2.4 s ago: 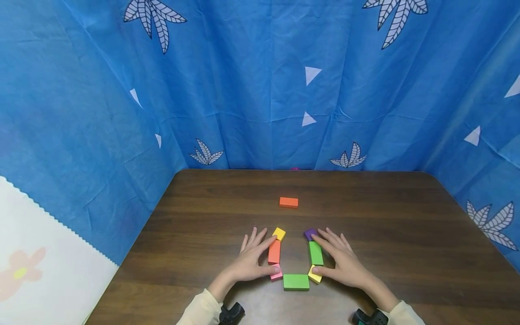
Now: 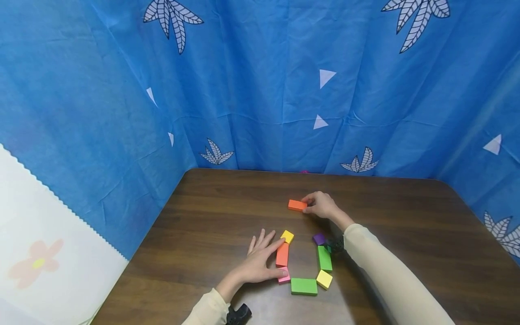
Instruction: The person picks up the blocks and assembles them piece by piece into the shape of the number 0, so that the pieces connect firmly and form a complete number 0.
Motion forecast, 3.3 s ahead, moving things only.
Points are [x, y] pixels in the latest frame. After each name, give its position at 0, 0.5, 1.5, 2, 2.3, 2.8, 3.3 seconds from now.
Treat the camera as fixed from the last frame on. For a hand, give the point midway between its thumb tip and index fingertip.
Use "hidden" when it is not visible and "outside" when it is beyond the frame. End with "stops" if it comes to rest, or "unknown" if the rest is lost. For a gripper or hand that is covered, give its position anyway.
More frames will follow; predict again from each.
orange rectangular block: [297, 206] [299, 209] [304, 228] [304, 230] [304, 231] [304, 232] hidden
right hand: [303, 207] [305, 211] [310, 230] stops

